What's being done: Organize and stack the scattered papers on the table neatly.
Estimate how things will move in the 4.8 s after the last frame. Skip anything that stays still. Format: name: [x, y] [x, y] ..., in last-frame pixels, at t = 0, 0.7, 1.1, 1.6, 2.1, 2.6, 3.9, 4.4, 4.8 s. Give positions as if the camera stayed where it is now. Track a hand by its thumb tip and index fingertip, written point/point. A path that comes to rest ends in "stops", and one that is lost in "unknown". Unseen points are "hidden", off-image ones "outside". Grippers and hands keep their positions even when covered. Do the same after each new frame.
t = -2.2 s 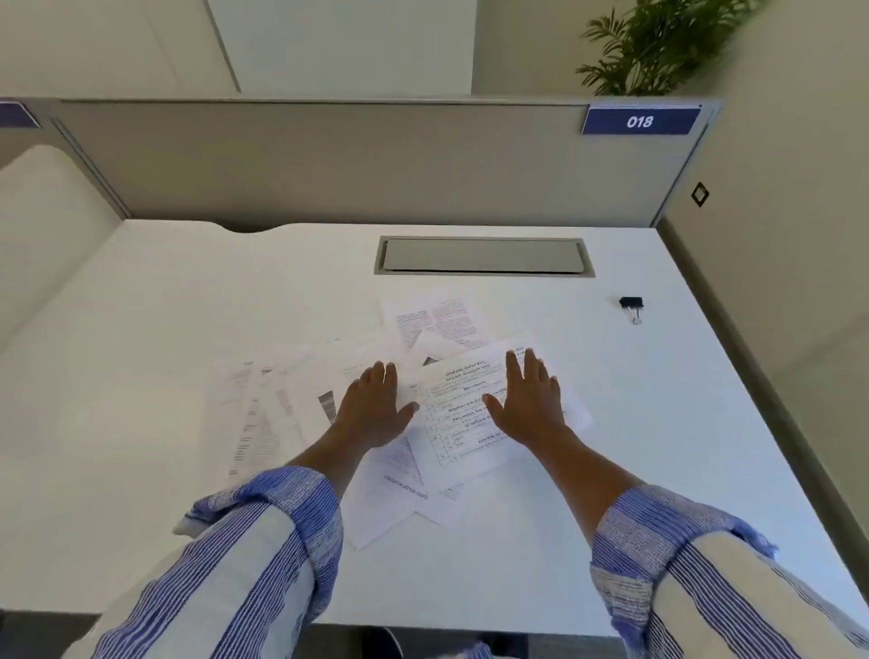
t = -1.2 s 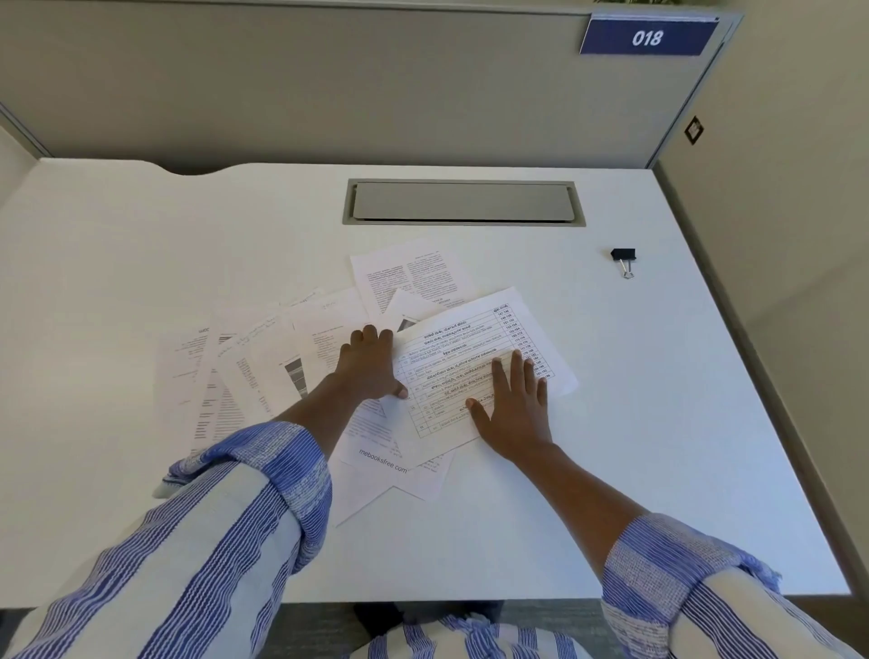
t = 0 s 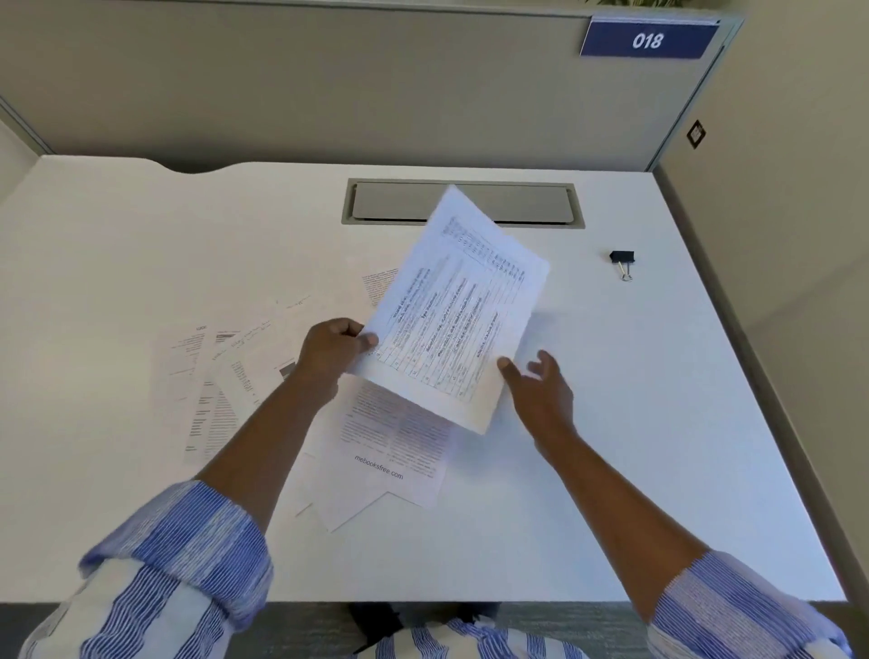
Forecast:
printed form sheet: [452, 310] [490, 409] [493, 415] [512, 399] [484, 386] hidden hidden [525, 383] [486, 383]
text sheet with two dark photos: [401, 428] [392, 383] [399, 384] [365, 360] [403, 371] [436, 408] [491, 392] [459, 373] [425, 266]
left hand: [376, 342]/[365, 343] [389, 416]/[324, 389] [386, 416]/[336, 388] [306, 337]/[321, 309] [391, 272]/[415, 276] [482, 370]/[465, 320] [437, 351]/[399, 292] [414, 310]/[391, 318] [356, 293]/[357, 289]
right hand: [501, 361]/[535, 354] [549, 415]/[545, 424] [556, 420]/[551, 427] [575, 408]/[566, 402] [535, 384]/[525, 371] [502, 397]/[488, 391] [534, 377]/[537, 380] [543, 359]/[543, 389] [541, 381]/[535, 373]

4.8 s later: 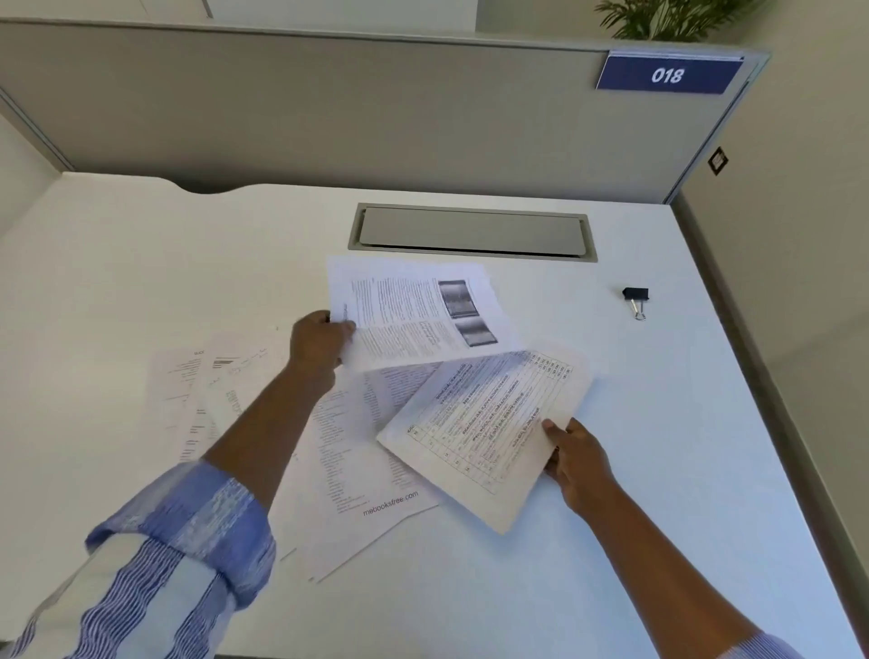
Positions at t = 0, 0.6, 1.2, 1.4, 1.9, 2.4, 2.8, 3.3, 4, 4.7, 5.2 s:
printed form sheet: [486, 424] [486, 504] [475, 470] [468, 459] hidden hidden hidden hidden hidden hidden hidden
text sheet with two dark photos: [418, 315] [523, 411] [552, 432] [555, 430] [501, 431] [523, 395] [565, 396] [571, 407] [579, 412] [556, 402] hidden
two-column text sheet: [406, 324] [406, 324] [416, 344] [410, 345] [421, 293] [459, 435] [498, 440] [497, 446] [506, 458] [489, 462] hidden
two-column index sheet: [356, 448] [356, 448] [356, 448] [356, 448] [356, 448] [356, 448] [356, 448] [312, 492] [302, 497] [374, 460] [482, 498]
left hand: [354, 327]/[355, 323] [437, 404]/[417, 407] [416, 410]/[394, 361] [367, 369]/[384, 355] [367, 338]/[360, 365] [394, 448]/[422, 434] [364, 532]/[333, 416] [356, 486]/[334, 416] [375, 509]/[370, 469] [383, 408]/[391, 397] [506, 544]/[492, 469]
right hand: [544, 426]/[538, 415] [558, 430]/[555, 413] [597, 449]/[588, 431] [598, 449]/[588, 431] [550, 440]/[536, 423] [518, 413]/[512, 414] [564, 429]/[558, 414] [567, 438]/[562, 422] [577, 449]/[571, 432] [553, 441]/[541, 425] [527, 437]/[524, 425]

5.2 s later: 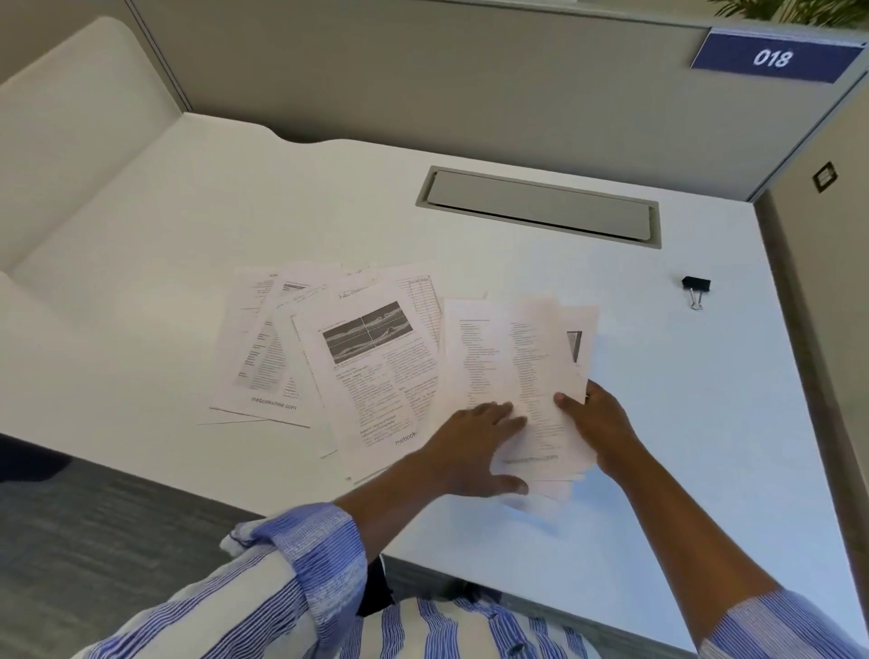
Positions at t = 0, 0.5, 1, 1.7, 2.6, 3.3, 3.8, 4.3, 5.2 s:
two-column index sheet: [509, 387] [542, 393] [540, 393] [530, 400] hidden hidden hidden hidden hidden
text sheet with wide scan image: [380, 367] [380, 367] [381, 358] [392, 377] [497, 383] [523, 283] [530, 312] [572, 386] [572, 385]
left hand: [521, 479]/[518, 415] [425, 438]/[406, 376] [416, 427]/[411, 391] [409, 414]/[371, 402] [522, 422]/[474, 364] [438, 297]/[434, 267] [454, 339]/[451, 316] [527, 397]/[509, 378] [344, 371]/[292, 367]
right hand: [558, 394]/[557, 384] [597, 401]/[594, 392] [593, 402]/[591, 396] [582, 407]/[579, 400] [558, 404]/[555, 383] [582, 334]/[585, 304] [579, 348]/[581, 328] [634, 401]/[630, 389] [396, 376]/[451, 360]

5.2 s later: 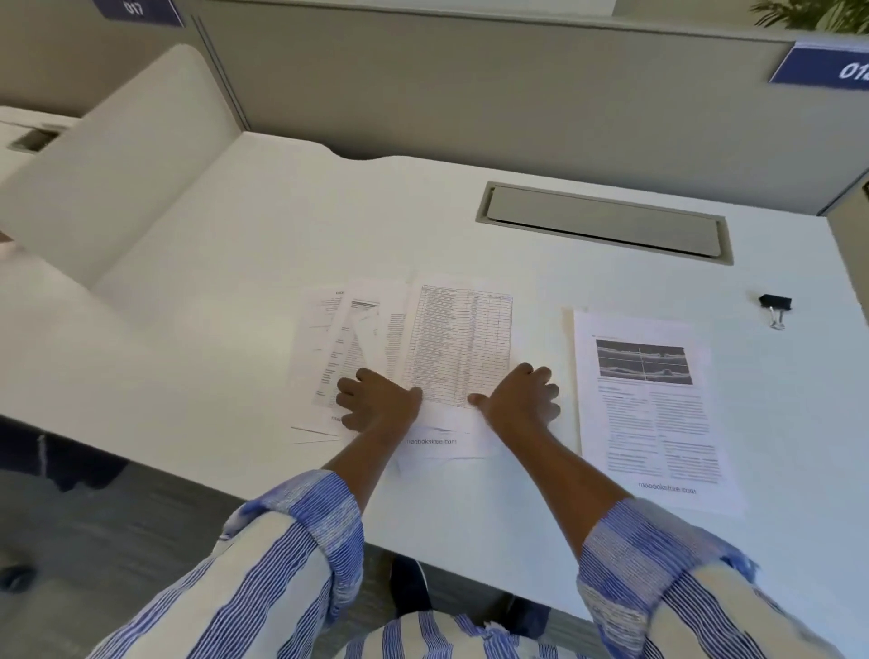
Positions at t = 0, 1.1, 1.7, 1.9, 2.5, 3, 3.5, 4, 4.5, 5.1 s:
sheet with gridded table: [455, 351] [512, 288] [509, 326] [551, 345] [654, 394] stops
two-column index sheet: [432, 435] [417, 332] [494, 413] [539, 427] hidden hidden hidden hidden hidden hidden
paragraph text sheet with small logo: hidden hidden [414, 354] [414, 354] [414, 354] [414, 354] [423, 370] [447, 352] [502, 307] [480, 310]
sheet with dense text columns: [346, 356] [346, 356] [346, 356] [346, 356] [346, 356] [346, 356] [346, 356] [368, 361] [392, 358] [385, 344]
left hand: [419, 389]/[367, 384] [384, 347]/[388, 342] [454, 318]/[455, 337] [509, 353]/[503, 343] [605, 397]/[577, 376] [415, 357]/[377, 356] [373, 378]/[309, 375] [350, 368]/[340, 370] [344, 352]/[343, 352] [333, 339]/[339, 337]
right hand: [471, 395]/[525, 379] [543, 332]/[547, 326] [536, 366]/[573, 331] [584, 357]/[595, 358] [718, 429]/[732, 423] [522, 376]/[546, 362] [460, 403]/[502, 366] [487, 378]/[506, 371] [529, 352]/[537, 350] [510, 357]/[516, 348]

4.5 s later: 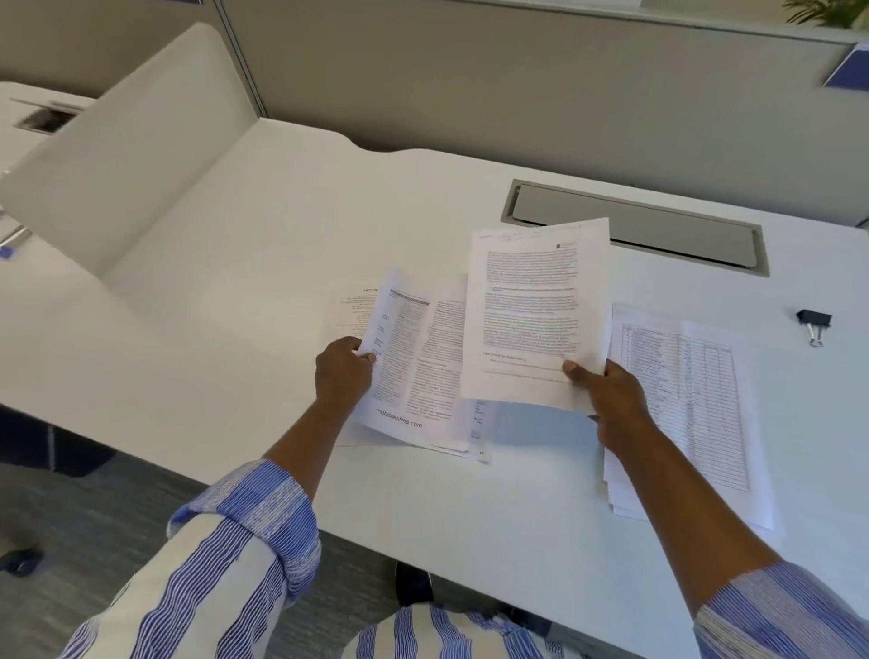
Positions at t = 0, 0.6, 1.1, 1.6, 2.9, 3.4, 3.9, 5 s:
paragraph text sheet with small logo: [535, 315] [512, 318] [496, 313] [525, 341] [685, 407] stops
sheet with dense text columns: [418, 364] [414, 351] [414, 311] hidden hidden hidden hidden hidden
two-column index sheet: hidden hidden [441, 361] [441, 361] [441, 361] [441, 361] [445, 349] [491, 260]
sheet with picture and black footer: [478, 428] [478, 428] [478, 428] [478, 428] [478, 428] [478, 428] [501, 350] [591, 337]
left hand: [367, 356]/[366, 355] [357, 343]/[362, 340] [404, 343]/[410, 334] [470, 353]/[462, 347] [466, 356]/[439, 344] [391, 376]/[341, 360] [395, 348]/[363, 349] [457, 309]/[469, 303]
right hand: [562, 364]/[570, 362] [543, 369]/[549, 360] [530, 368]/[531, 359] [566, 386]/[578, 353] [606, 374]/[611, 374] [496, 364]/[501, 376] [490, 364]/[489, 357] [628, 346]/[626, 335]

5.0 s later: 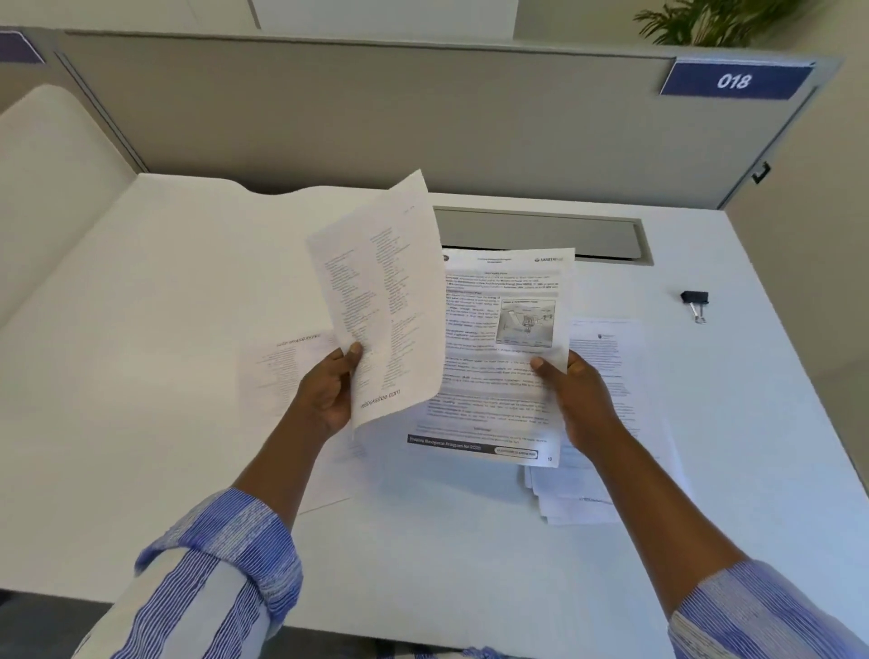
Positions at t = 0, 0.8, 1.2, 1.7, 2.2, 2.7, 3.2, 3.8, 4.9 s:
two-column index sheet: [383, 299] [585, 400] [585, 417] [585, 417] [585, 417] [585, 417] [585, 417] hidden hidden
sheet with picture and black footer: [496, 356] [637, 366] [636, 373] [636, 373] [636, 373] [636, 373] hidden hidden hidden
two-column index sheet: [292, 408] [292, 408] [292, 408] [292, 408] [292, 408] [349, 392] [483, 352] [594, 413] [588, 417]
left hand: [364, 350]/[377, 341] [525, 404]/[515, 392] [516, 404]/[491, 385] [337, 420]/[299, 413] [296, 447]/[234, 453] [308, 421]/[309, 407] [417, 298]/[427, 246] [538, 412]/[528, 419] [559, 402]/[525, 415]
right hand: [531, 359]/[529, 347] [650, 379]/[645, 377] [649, 401]/[676, 383] [462, 394]/[478, 374] [350, 426]/[379, 407] [382, 380]/[431, 354] [511, 315]/[491, 311] [638, 410]/[648, 403] [616, 438]/[646, 418]

